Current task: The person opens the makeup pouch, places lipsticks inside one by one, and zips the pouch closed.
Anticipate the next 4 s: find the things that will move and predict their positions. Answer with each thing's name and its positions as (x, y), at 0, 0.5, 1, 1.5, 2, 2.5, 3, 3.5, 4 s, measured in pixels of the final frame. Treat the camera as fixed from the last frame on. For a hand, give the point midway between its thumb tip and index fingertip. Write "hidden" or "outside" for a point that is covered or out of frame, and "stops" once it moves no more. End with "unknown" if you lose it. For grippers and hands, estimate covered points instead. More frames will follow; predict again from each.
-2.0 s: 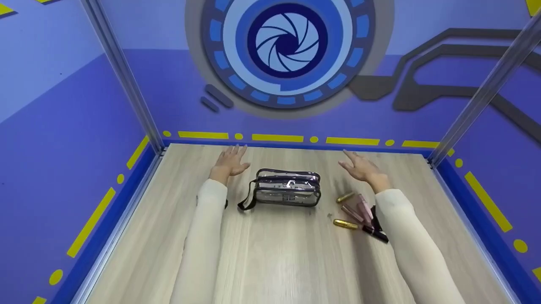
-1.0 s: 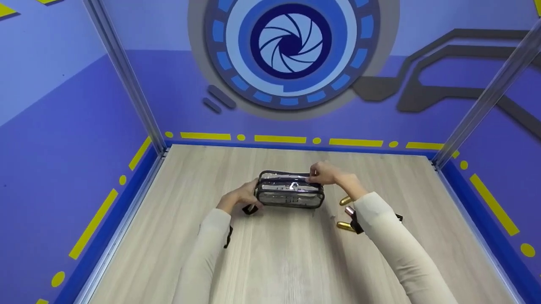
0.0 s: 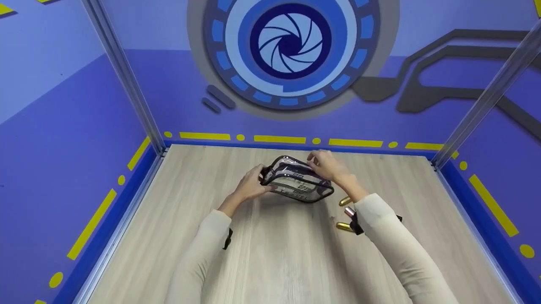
left hand: (276, 183) (281, 182) (283, 183) (285, 183) (284, 182) (279, 186) (275, 189) (279, 192) (273, 194)
right hand: (310, 165) (285, 173) (286, 181) (285, 178) (284, 176) (284, 175) (287, 172) (275, 184) (273, 184)

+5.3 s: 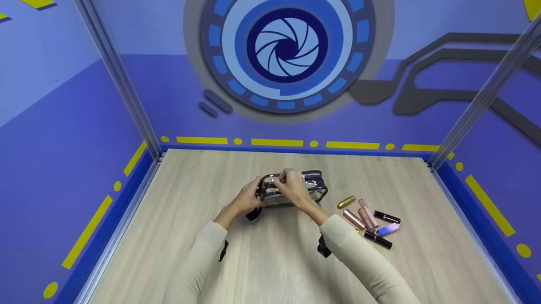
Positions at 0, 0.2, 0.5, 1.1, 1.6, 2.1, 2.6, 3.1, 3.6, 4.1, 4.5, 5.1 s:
gold bullet lipstick: (347, 202) (347, 202) (347, 202) (347, 202) (347, 202) (347, 202) (347, 202) (346, 201) (346, 201) (343, 201) (342, 191) (315, 170)
left hand: (270, 195) (269, 196) (268, 194) (269, 193) (281, 186) (283, 178) stops
right hand: (282, 183) (288, 183) (296, 181) (327, 184) (326, 186) (325, 183) (329, 189) (328, 195) (346, 201) (345, 205) (346, 194) (320, 176)

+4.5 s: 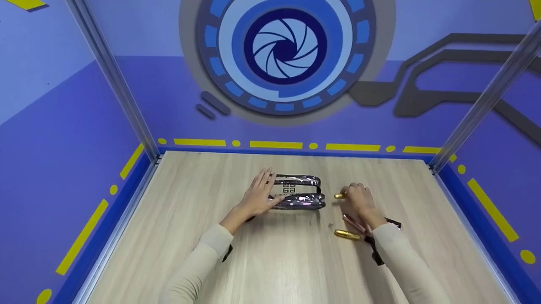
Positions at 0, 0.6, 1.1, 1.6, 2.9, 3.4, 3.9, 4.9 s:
gold bullet lipstick: (341, 196) (314, 175) (302, 193) hidden (302, 206) (302, 206) (302, 206) hidden
black lipstick: (393, 223) (393, 223) (393, 223) hidden (383, 212) (365, 182) (319, 176) (298, 208)
right hand: (345, 198) (319, 180) (307, 193) (328, 187) (390, 217) (370, 188) (325, 180) (332, 190)

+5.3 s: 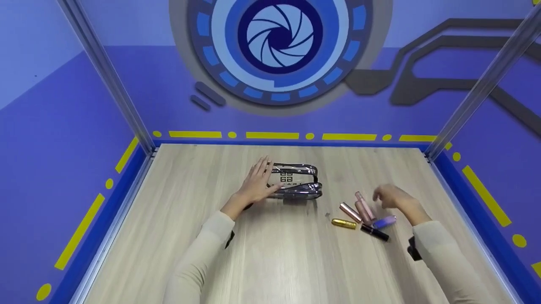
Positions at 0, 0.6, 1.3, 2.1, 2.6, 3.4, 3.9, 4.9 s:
blue and pink gradient lipstick: (385, 222) (383, 222) (389, 211) (322, 172) (298, 184) (289, 187) stops
slim pink lip gloss: (364, 204) (364, 204) (364, 204) (364, 204) (364, 204) (364, 204) (365, 201) (344, 170)

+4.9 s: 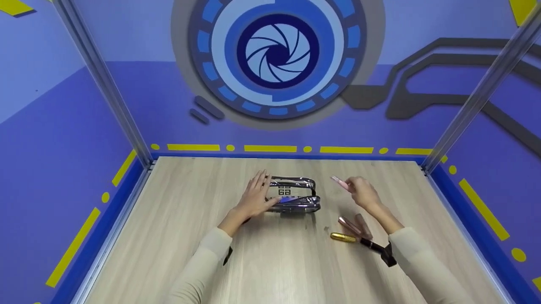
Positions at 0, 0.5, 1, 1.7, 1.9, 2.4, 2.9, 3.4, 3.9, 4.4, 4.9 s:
slim pink lip gloss: (342, 183) (300, 188) (291, 194) hidden hidden hidden hidden hidden hidden hidden hidden
nude pink lipstick: (363, 225) (363, 225) (363, 225) (363, 225) (363, 225) (359, 220) (349, 199) (310, 182) (291, 198) hidden hidden
right hand: (351, 191) (309, 191) (298, 196) (357, 214) (369, 225) (364, 226) (353, 205) (317, 187) (300, 198) (333, 198) (351, 228)

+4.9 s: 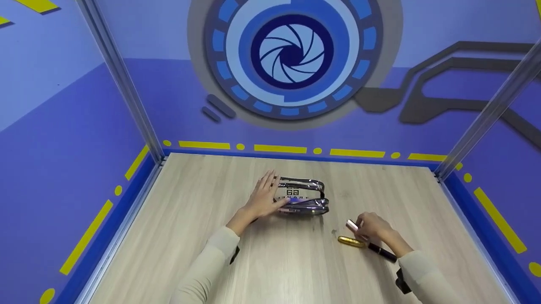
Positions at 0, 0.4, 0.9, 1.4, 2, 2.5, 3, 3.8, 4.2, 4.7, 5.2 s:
metallic rose gold lipstick: (354, 227) (354, 226) (357, 210) (325, 187) (299, 197) hidden hidden hidden hidden hidden hidden
gold bullet lipstick: (351, 241) (351, 241) (351, 241) (351, 241) (351, 241) (351, 241) (349, 241) (347, 226) (338, 192) (304, 195) (306, 199)
right hand: (359, 233) (359, 234) (358, 216) (328, 191) (304, 200) (336, 206) (353, 240) (353, 230) (343, 197) (311, 198) (325, 196)

